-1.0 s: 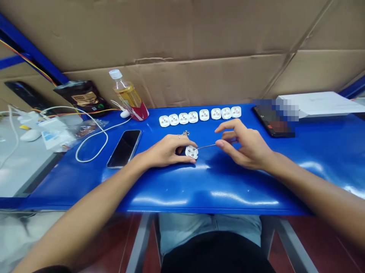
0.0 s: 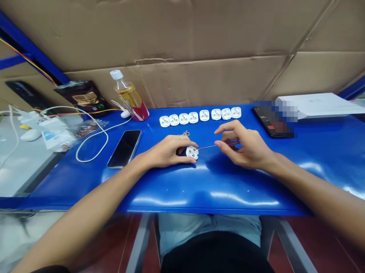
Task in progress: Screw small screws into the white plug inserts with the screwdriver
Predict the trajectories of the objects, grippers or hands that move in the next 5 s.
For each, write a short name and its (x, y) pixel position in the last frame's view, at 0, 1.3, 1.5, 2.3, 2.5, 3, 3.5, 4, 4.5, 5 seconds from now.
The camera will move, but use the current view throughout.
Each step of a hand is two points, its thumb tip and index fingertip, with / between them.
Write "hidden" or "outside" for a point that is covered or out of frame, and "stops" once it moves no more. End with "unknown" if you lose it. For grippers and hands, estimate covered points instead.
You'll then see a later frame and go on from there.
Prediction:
red-handled screwdriver: (220, 145) (219, 145) (219, 144) (219, 145) (219, 145) (217, 145) (217, 145) (210, 138) (207, 138) (209, 134)
white plug insert: (192, 152) (193, 152) (193, 152) (170, 138) (159, 131) (153, 125) stops
white plug insert: (165, 121) (165, 121) (165, 121) (165, 121) (165, 121) (165, 121) (165, 121) (163, 128) (178, 142) (186, 146)
left hand: (197, 164)/(199, 149) (197, 164)/(198, 150) (198, 163)/(198, 150) (176, 143)/(173, 133) (162, 136)/(163, 125) (157, 129)/(154, 121) (164, 128)/(164, 112) (165, 132)/(165, 123) (179, 147)/(177, 137) (186, 153)/(186, 142)
right hand: (217, 144)/(216, 134) (213, 147)/(217, 142) (214, 145)/(218, 140) (218, 146)/(215, 138) (218, 147)/(214, 140) (216, 149)/(212, 145) (216, 150)/(211, 146) (210, 142)/(208, 138) (208, 144)/(202, 139) (212, 139)/(206, 134)

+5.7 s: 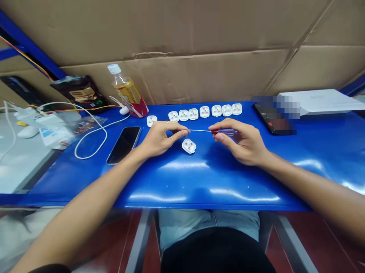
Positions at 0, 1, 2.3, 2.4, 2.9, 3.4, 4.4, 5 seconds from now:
red-handled screwdriver: (214, 131) (216, 139) (215, 144) (215, 144) (214, 144) (214, 147) (217, 147) (217, 146)
left hand: (189, 132)/(191, 134) (192, 155)/(195, 131) (193, 155)/(194, 141) (193, 156)/(194, 141) (193, 156)/(197, 141) (195, 157)/(197, 143) stops
right hand: (216, 136)/(210, 131) (216, 141)/(214, 142) (216, 147)/(212, 143) (215, 147)/(212, 142) (215, 147)/(213, 147) (214, 148)/(210, 145) (215, 147)/(213, 141) (214, 148)/(212, 141)

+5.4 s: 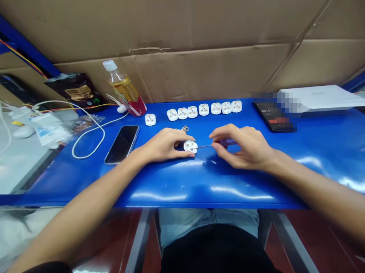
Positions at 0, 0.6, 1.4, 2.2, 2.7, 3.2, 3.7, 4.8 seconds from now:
right hand: (215, 145)/(211, 138) (215, 146)/(210, 137) (214, 146)/(208, 133) (213, 144)/(209, 134) (214, 143)/(210, 131) (213, 144)/(209, 134) (213, 145)/(209, 139) (209, 138)/(214, 141)

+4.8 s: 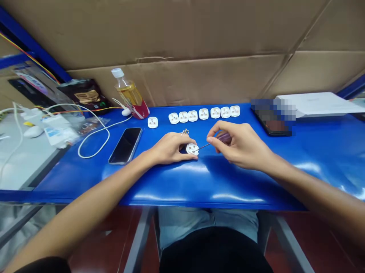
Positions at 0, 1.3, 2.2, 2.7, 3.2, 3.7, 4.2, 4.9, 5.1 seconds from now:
red-handled screwdriver: (215, 141) (207, 134) (206, 131) (207, 132) (208, 132) (210, 136) (214, 141) (213, 144) (213, 144)
left hand: (199, 160)/(197, 149) (189, 159)/(188, 148) (187, 133)/(185, 131) (187, 131)/(186, 132) (189, 131)/(185, 129) (190, 136)/(188, 133) (185, 138)/(187, 136) (186, 149)/(187, 146) (186, 149)/(187, 147)
right hand: (207, 141)/(212, 143) (206, 134)/(205, 135) (207, 133)/(206, 132) (208, 134)/(207, 133) (211, 135)/(208, 134) (214, 141)/(210, 140) (217, 145)/(212, 145) (215, 148)/(211, 149) (215, 148)/(211, 148)

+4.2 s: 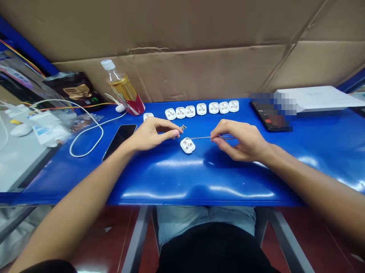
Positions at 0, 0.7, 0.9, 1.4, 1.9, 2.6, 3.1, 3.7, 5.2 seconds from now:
red-handled screwdriver: (212, 137) (211, 140) (211, 140) (211, 139) (213, 138) (215, 137) (214, 137) (220, 150) (214, 139)
left hand: (182, 134)/(184, 132) (182, 146)/(184, 143) (182, 146)/(184, 143) (184, 146)/(185, 144) (184, 138)/(187, 135) (188, 140)/(191, 137) (190, 144)/(191, 140) (190, 151)/(193, 139) (191, 142)/(193, 142)
right hand: (214, 141)/(210, 141) (213, 145)/(209, 145) (213, 144)/(209, 145) (211, 143)/(208, 139) (213, 141)/(210, 139) (215, 137)/(213, 137) (215, 138)/(212, 137) (224, 146)/(217, 146) (216, 139)/(210, 137)

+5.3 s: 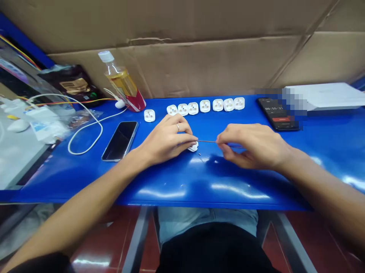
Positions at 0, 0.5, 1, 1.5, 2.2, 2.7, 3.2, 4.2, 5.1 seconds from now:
left hand: (195, 143)/(197, 143) (195, 142)/(197, 140) (196, 148)/(198, 133) (194, 152)/(195, 140) (195, 151)/(196, 138) (194, 150)/(196, 136) (193, 149)/(199, 134) (195, 147)/(198, 133) (194, 150)/(201, 135)
right hand: (221, 145)/(214, 147) (224, 141)/(219, 143) (223, 142)/(218, 142) (217, 141)/(212, 139) (216, 142)/(211, 140) (215, 143)/(212, 142) (216, 142)/(212, 142) (219, 139)/(214, 132) (217, 137)/(215, 132)

